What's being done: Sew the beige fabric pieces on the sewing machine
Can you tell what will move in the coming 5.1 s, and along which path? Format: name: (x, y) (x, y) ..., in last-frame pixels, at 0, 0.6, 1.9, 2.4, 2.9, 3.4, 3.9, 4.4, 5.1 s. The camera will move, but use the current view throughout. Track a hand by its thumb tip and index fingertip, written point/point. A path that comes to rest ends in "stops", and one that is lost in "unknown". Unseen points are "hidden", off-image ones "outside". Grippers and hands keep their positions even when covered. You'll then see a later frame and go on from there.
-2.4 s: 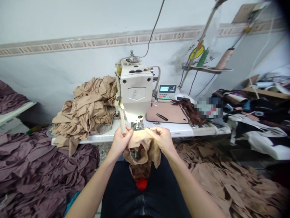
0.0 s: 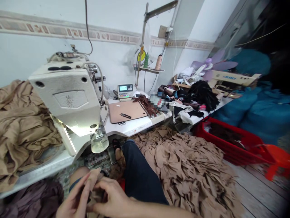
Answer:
beige fabric piece: (94, 193) (119, 191) (101, 173) (103, 167) (107, 155) (93, 170) (100, 170) (121, 209) (106, 181)
left hand: (91, 187)/(90, 176) (108, 193)/(106, 203) (90, 162)/(96, 164) (91, 150)/(88, 153) (94, 139)/(90, 140) (77, 162)/(77, 163) (92, 172)/(93, 179) (118, 196)/(117, 201) (95, 170)/(101, 171)
right hand: outside/(93, 201) (118, 186)/(119, 182) (106, 153)/(108, 159) (106, 144)/(111, 148) (108, 136)/(112, 140) (119, 152)/(120, 157) (100, 167)/(105, 172) (118, 206)/(128, 199) (108, 163)/(112, 168)

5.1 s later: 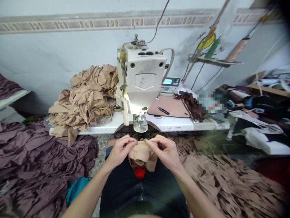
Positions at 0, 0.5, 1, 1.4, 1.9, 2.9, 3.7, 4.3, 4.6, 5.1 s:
beige fabric piece: (142, 154) (143, 147) (144, 134) (143, 143) (151, 143) hidden hidden hidden hidden hidden
beige fabric piece: hidden hidden hidden hidden hidden (125, 169) (142, 167) (140, 156) (139, 148) (142, 140)
left hand: (135, 141)/(138, 145) (136, 129)/(133, 131) (138, 119)/(133, 117) (128, 128)/(128, 126) (78, 100)/(73, 99) (124, 141)/(122, 141) (142, 160)/(142, 166) (133, 145)/(137, 145) (132, 133)/(135, 138) (135, 122)/(131, 122)
right hand: (148, 141)/(149, 147) (149, 129)/(149, 132) (151, 120)/(151, 124) (157, 141)/(157, 146) (165, 144)/(165, 149) unknown

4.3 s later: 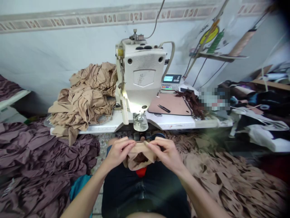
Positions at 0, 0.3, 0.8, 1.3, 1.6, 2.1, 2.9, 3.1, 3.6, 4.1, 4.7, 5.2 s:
beige fabric piece: (140, 155) (139, 148) (142, 139) (144, 135) (133, 137) (137, 144) (145, 164) (141, 156) (144, 144) (144, 136) (142, 141) (150, 143)
left hand: (133, 144)/(137, 144) (132, 133)/(135, 137) (135, 121)/(131, 121) (135, 118)/(131, 117) (124, 126)/(121, 127) (130, 138)/(131, 141) (138, 154)/(138, 154) (134, 146)/(138, 144) (136, 130)/(135, 134) (136, 120)/(132, 117) (125, 126)/(125, 124) (90, 121)/(87, 119)
right hand: (148, 143)/(147, 149) (148, 132)/(147, 137) (150, 122)/(151, 128) (153, 121)/(153, 125) (154, 132)/(149, 138) (144, 138)/(144, 146) (147, 152)/(148, 157) (145, 144)/(146, 150) (148, 128)/(148, 132) (151, 120)/(151, 125) (155, 139)/(160, 150) (163, 146)/(164, 151)

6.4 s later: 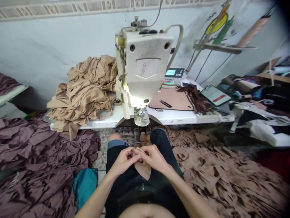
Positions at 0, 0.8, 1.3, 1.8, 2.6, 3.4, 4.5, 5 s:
beige fabric piece: (143, 167) (140, 152) (139, 145) (141, 137) (141, 130) (145, 147) (146, 146) (147, 141)
left hand: (140, 155)/(138, 151) (137, 144)/(137, 137) (134, 132)/(137, 136) (137, 120)/(132, 121) (129, 119)/(127, 121) (135, 147)/(134, 149) (137, 133)/(139, 137) (138, 128)/(136, 126)
right hand: (136, 151)/(141, 161) (147, 141)/(148, 148) (149, 131)/(148, 137) (150, 120)/(151, 126) (157, 122)/(156, 123) (145, 143)/(153, 150) (150, 131)/(150, 136) (151, 124)/(153, 130)

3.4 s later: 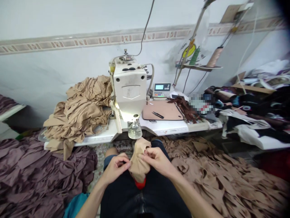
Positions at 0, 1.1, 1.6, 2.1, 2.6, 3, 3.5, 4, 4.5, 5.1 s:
beige fabric piece: (140, 160) (140, 159) (141, 153) (139, 152) (139, 144) (144, 154) (146, 152) hidden hidden hidden
beige fabric piece: hidden hidden hidden hidden hidden hidden hidden (67, 115) (67, 121) (68, 135)
left hand: (131, 161)/(130, 164) (131, 146)/(134, 150) (132, 141)/(131, 139) (131, 136)/(129, 140) (131, 126)/(127, 126) (110, 134)/(110, 133) (61, 121)/(61, 121) (64, 110)/(62, 113) unknown
right hand: (139, 156)/(147, 163) (143, 143)/(144, 149) (144, 136)/(146, 142) (143, 131)/(145, 136) (145, 126)/(145, 130) (156, 149)/(158, 157) (162, 155)/(163, 158) (173, 158)/(174, 158) (134, 180)/(137, 186) (128, 180)/(130, 189)

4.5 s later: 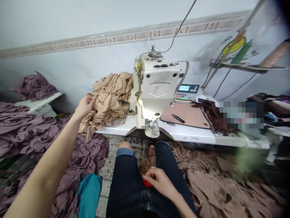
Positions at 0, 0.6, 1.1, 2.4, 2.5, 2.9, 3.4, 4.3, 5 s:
beige fabric piece: (94, 109) (97, 120) (141, 158) (148, 160) (150, 158) (151, 149) (154, 144) (143, 141) (146, 180)
right hand: (144, 175)/(146, 182) (139, 173)/(139, 181) (142, 161)/(143, 167) (157, 149)/(156, 155) (158, 146)/(157, 152) (160, 133)/(160, 138) (163, 126)/(163, 132) (148, 144)/(145, 141) (148, 171)/(146, 176)

